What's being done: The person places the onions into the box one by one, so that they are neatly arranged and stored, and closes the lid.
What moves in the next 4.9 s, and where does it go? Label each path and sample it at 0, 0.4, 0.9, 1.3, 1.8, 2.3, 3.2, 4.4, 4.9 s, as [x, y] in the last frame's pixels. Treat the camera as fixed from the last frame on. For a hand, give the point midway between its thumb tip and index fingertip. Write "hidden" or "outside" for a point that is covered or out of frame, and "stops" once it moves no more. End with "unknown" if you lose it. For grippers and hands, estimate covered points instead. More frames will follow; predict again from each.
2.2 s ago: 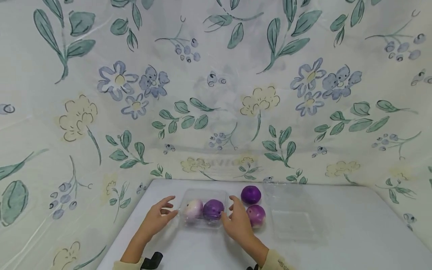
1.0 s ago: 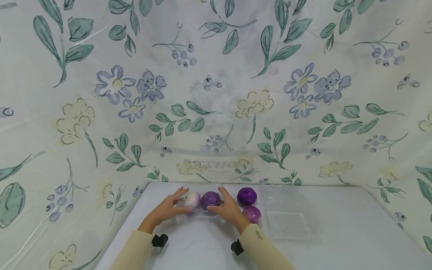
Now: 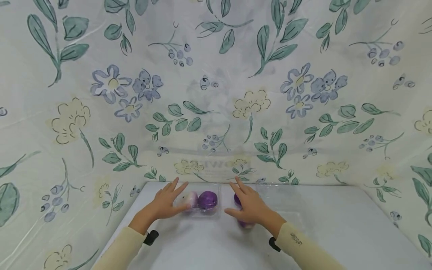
right hand: [216, 195] [238, 198] [260, 201] [274, 205] [281, 211] [286, 214] stops

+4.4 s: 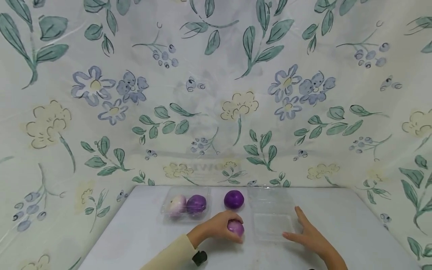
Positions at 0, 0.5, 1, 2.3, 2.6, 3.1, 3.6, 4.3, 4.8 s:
pink and white onion: [235, 229] [235, 220] [237, 217] [266, 209] [274, 210] [280, 216] [284, 218] stops
left hand: [231, 230] [231, 222] [234, 218] [264, 210] [270, 212] [274, 218] [278, 219] stops

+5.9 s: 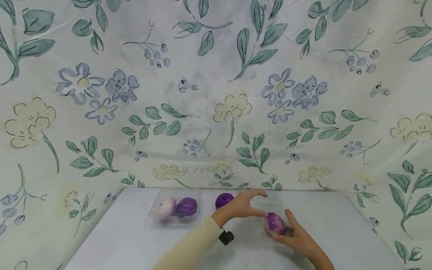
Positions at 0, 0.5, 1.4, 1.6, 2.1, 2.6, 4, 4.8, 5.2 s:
dark purple onion: [225, 202] [225, 202] [225, 202] [225, 202] [228, 202] [228, 201] [254, 208] [254, 208] [255, 212]
left hand: [256, 204] [243, 192] [229, 192] [228, 195] [224, 199] [223, 200] [249, 208] [251, 208] [251, 212]

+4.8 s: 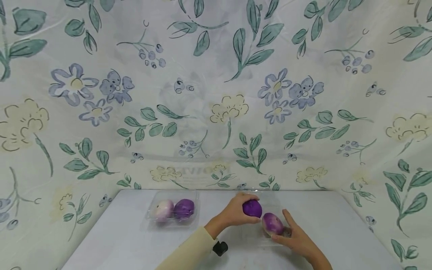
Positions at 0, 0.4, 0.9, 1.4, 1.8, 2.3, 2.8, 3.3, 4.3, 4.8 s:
dark purple onion: [252, 209] [253, 213] [256, 219] [256, 220] [254, 223] stops
left hand: [248, 208] [249, 213] [251, 219] [251, 218] [251, 217] [251, 216] [234, 197] [227, 198] stops

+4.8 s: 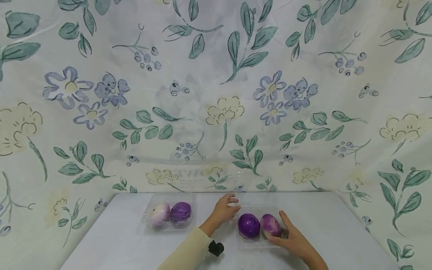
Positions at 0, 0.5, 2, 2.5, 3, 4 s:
pink and white onion: [270, 226] [270, 226] [270, 226] [270, 226] [270, 226] [262, 220]
dark purple onion: [248, 226] [248, 226] [248, 226] [248, 226] [248, 226] [242, 219]
left hand: [227, 200] [228, 200] [229, 220] [228, 219] [228, 220] [230, 217]
right hand: [263, 222] [263, 221] [273, 223] [274, 224] [273, 225] [252, 219]

